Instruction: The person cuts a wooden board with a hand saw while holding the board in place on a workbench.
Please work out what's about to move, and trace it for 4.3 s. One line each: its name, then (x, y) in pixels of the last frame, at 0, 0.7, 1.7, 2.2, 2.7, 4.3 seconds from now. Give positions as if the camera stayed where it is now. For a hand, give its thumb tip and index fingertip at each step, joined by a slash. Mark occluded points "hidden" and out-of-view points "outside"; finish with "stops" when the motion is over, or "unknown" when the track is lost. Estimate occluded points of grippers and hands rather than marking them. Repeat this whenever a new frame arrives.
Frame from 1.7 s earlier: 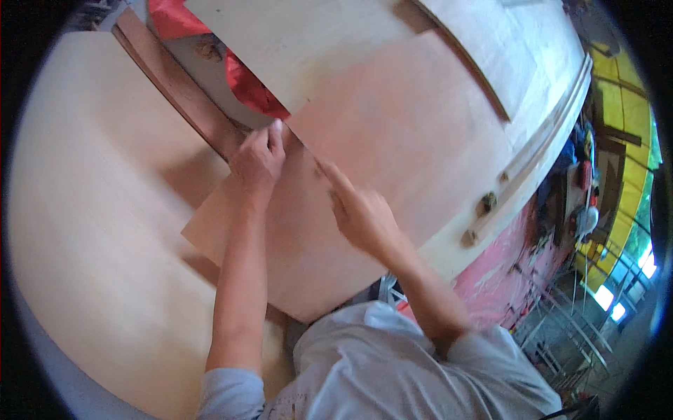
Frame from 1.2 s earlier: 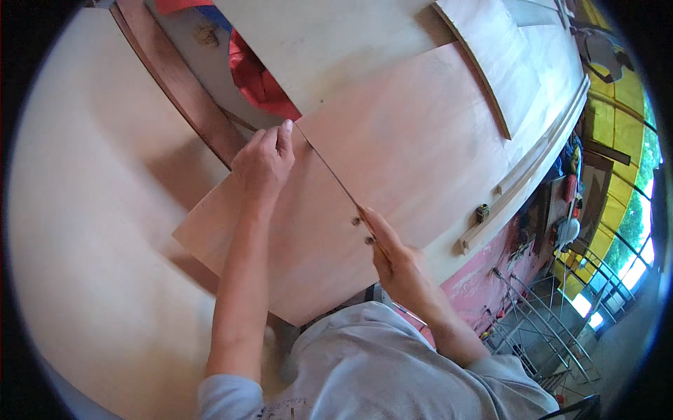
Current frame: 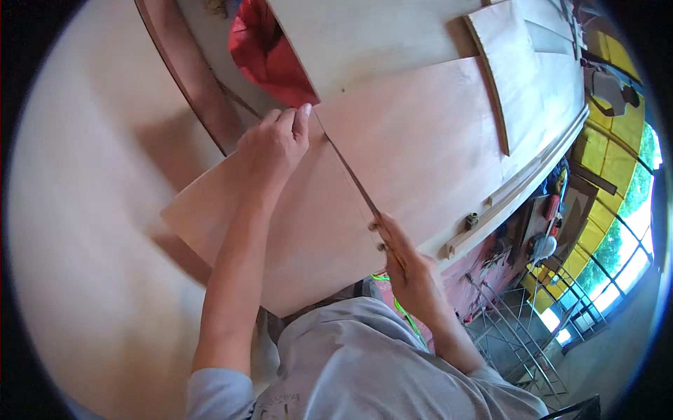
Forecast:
hand saw with wooden handle: (374, 213) (349, 172) (354, 151) (344, 156) (378, 217) (366, 201)
right hand: (377, 227)/(375, 189) (373, 213)/(365, 166) (363, 189)/(361, 150) (376, 201)/(364, 157) (383, 244)/(381, 203) (382, 236)/(375, 190)

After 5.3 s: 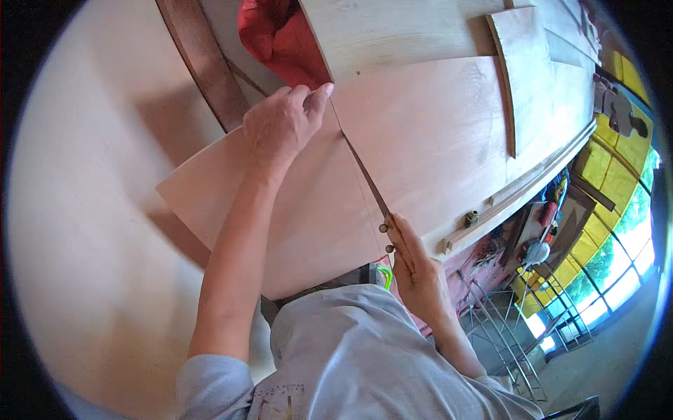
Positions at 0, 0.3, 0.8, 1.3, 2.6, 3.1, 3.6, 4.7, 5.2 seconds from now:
hand saw with wooden handle: (386, 213) (372, 190) (373, 195) (356, 145) (382, 214) (358, 143) (382, 217) (383, 223) (362, 171)
left hand: (326, 90)/(300, 106) (330, 90)/(302, 106) (334, 84)/(304, 100) (335, 89)/(307, 104) (335, 91)/(302, 103) (343, 91)/(309, 102) (335, 94)/(301, 105) (333, 88)/(298, 102) (341, 91)/(305, 101)
right hand: (393, 238)/(388, 197) (389, 224)/(382, 180) (385, 217)/(381, 176) (377, 197)/(371, 151) (386, 230)/(386, 189) (377, 192)/(373, 153) (392, 240)/(389, 198) (387, 247)/(389, 214) (378, 215)/(379, 199)

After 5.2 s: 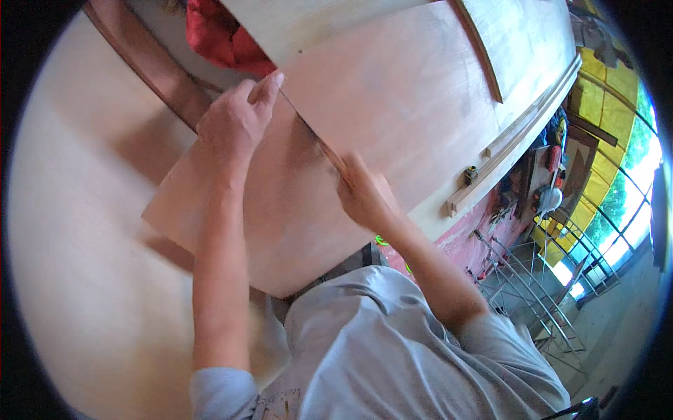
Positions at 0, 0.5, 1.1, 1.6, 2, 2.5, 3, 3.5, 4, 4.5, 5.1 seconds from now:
hand saw with wooden handle: (328, 152) (339, 171) (330, 156) (304, 126) (291, 121) (364, 204) (363, 206) (360, 205) (337, 150) (329, 139) (362, 203)
left hand: (280, 79)/(251, 100) (275, 76)/(246, 98) (280, 77)/(252, 100) (261, 68)/(243, 85) (245, 75)/(226, 71) (281, 129)/(256, 112) (291, 139)/(268, 118) (291, 141)/(268, 118) (300, 138)/(277, 113) (305, 136)/(285, 111) (299, 135)/(277, 112)
right hand: (356, 193)/(353, 177) (359, 204)/(358, 188) (355, 192)/(355, 180) (317, 144)/(320, 136) (307, 137)/(296, 121) (378, 223)/(371, 194) (374, 219)/(364, 191) (371, 220)/(363, 188) (347, 176)/(340, 142) (348, 172)/(337, 138) (368, 206)/(359, 173)

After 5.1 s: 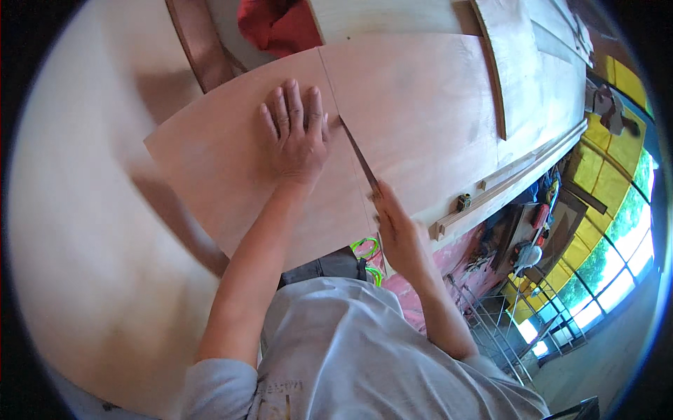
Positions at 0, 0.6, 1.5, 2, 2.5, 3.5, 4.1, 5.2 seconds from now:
hand saw with wooden handle: (375, 188) (363, 145) (371, 195) (353, 130) (364, 142) (368, 156) (380, 194) (381, 202)
left hand: (335, 110)/(325, 81) (331, 110)/(322, 82) (318, 108)/(310, 81) (329, 103)/(318, 74) (351, 50)/(318, 52) (356, 46)/(328, 48) (349, 47)/(320, 48) (344, 46)/(318, 49)
right hand: (380, 193)/(381, 158) (373, 181)/(377, 145) (371, 229)/(377, 188) (365, 176)/(366, 138) (371, 178)/(372, 144) (379, 187)/(380, 149) (384, 210)/(386, 175) (381, 209)/(383, 174)

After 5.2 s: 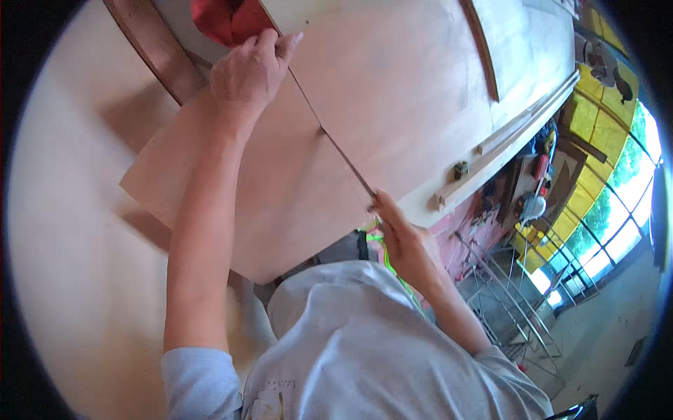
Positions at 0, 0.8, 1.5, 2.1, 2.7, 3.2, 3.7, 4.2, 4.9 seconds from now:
hand saw with wooden handle: (372, 195) (377, 199) (331, 115) (317, 131) (312, 110) (334, 124) (358, 165) (301, 154) (261, 88)
left hand: (301, 31)/(273, 39) (303, 33)/(272, 42) (304, 23)/(274, 32) (273, 121)/(257, 97) (308, 195)/(285, 158) (329, 146)/(312, 127) (403, 188)/(377, 186) (334, 130)/(322, 141) (301, 55)/(295, 57)
right hand: (374, 202)/(370, 164) (374, 209)/(376, 175) (339, 138)/(334, 122) (318, 144)/(316, 110) (312, 125)/(307, 97) (342, 131)/(327, 117) (370, 204)/(366, 192) (325, 166)/(318, 153) (359, 144)/(349, 133)

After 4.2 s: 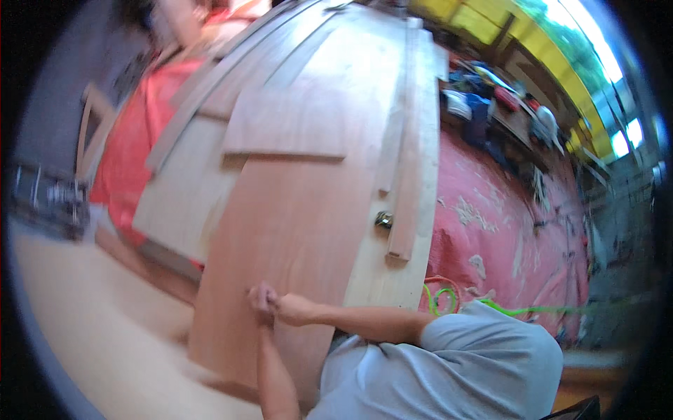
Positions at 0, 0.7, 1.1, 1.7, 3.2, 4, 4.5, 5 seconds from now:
hand saw with wooden handle: (265, 298) (237, 278) (256, 274) hidden (214, 132) (242, 288) (245, 295) (248, 294)
left hand: (273, 276)/(276, 286) (241, 251)/(242, 253) (267, 246)/(264, 245) (272, 256)/(269, 254) (273, 254)/(260, 238) (245, 279)/(231, 266) (247, 284)/(231, 272) (251, 278)/(232, 268)
right hand: (279, 297)/(277, 293) (289, 273)/(290, 272) (364, 281)/(363, 288) (404, 276)/(403, 279) (427, 245)/(422, 253) (431, 260)/(417, 268) stops

